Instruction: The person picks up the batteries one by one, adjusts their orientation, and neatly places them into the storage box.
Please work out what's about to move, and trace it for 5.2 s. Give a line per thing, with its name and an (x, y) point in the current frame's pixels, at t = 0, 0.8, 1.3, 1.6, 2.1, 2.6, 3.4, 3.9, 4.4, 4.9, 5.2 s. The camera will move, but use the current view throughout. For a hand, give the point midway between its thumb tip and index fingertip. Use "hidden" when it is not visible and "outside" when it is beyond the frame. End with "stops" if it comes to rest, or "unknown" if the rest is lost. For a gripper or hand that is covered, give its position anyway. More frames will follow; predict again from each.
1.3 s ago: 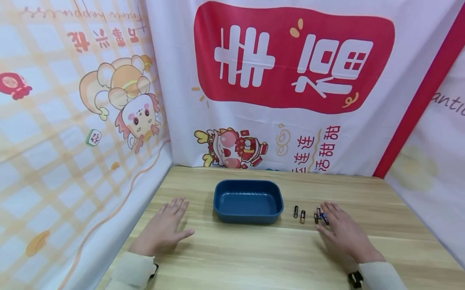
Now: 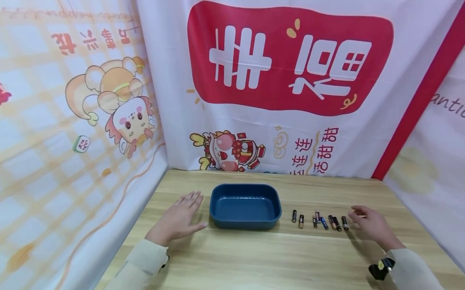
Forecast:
black battery with silver end: (345, 223) (345, 223) (342, 223) (341, 223) (340, 223) (340, 224) (334, 213) (323, 205) (306, 198) (291, 196) (281, 194)
left hand: (201, 209) (214, 206) stops
right hand: (345, 209) (343, 212) (339, 216) (338, 217) (337, 220) (336, 220) (330, 210) (319, 201) (302, 193) (287, 191) (277, 189)

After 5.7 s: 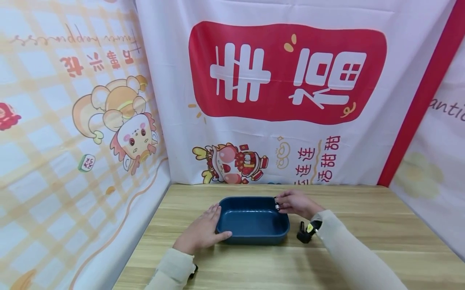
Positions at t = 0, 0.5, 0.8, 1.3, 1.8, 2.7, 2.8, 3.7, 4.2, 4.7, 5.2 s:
black battery with silver end: (277, 204) (266, 205) (261, 208) (254, 210) (242, 213) (230, 217) (229, 216) hidden hidden (227, 219) (227, 219)
right hand: (272, 199) (261, 201) (256, 203) (249, 204) (238, 208) (226, 210) (224, 212) (224, 215) (223, 215) (229, 215) (244, 207)

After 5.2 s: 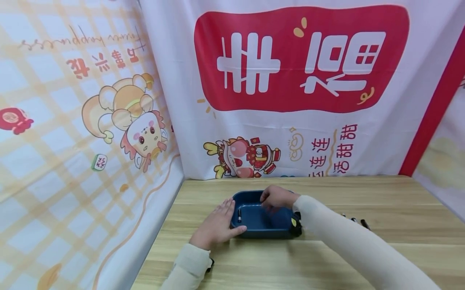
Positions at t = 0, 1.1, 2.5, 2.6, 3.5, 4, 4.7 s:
right hand: (257, 203) (299, 199) (349, 203) (351, 204) (358, 215) (359, 217) (358, 222)

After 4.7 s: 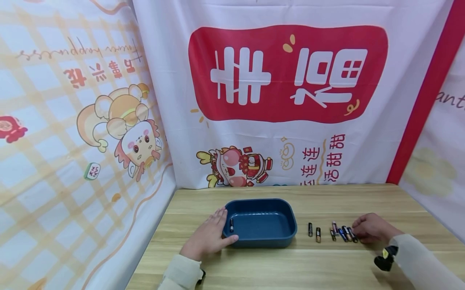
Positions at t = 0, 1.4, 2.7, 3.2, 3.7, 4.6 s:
black battery: (353, 234) (352, 231) (334, 213) (325, 209) (313, 207) (290, 206)
right hand: (348, 229) (346, 228) (329, 210) (319, 205) (308, 202) (285, 201)

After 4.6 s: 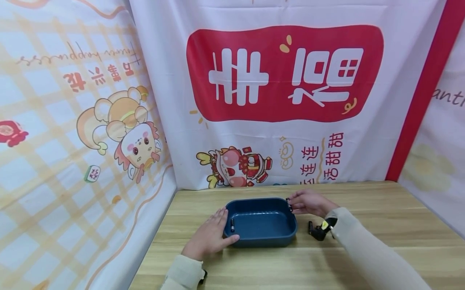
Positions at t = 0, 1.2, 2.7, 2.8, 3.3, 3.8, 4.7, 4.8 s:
black battery: (289, 205) (269, 211) (244, 221) (243, 221) (238, 222) (237, 223) hidden hidden
right hand: (285, 200) (263, 207) (239, 217) (237, 218) (234, 220) stops

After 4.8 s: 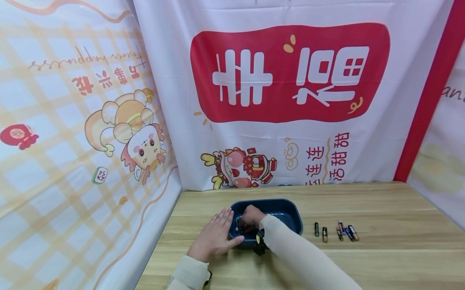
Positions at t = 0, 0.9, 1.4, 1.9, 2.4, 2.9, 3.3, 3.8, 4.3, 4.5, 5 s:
right hand: (237, 223) (243, 219) (252, 214) (268, 210) (289, 202) (303, 204) (312, 206) (327, 212) (343, 222) (345, 223) (349, 227)

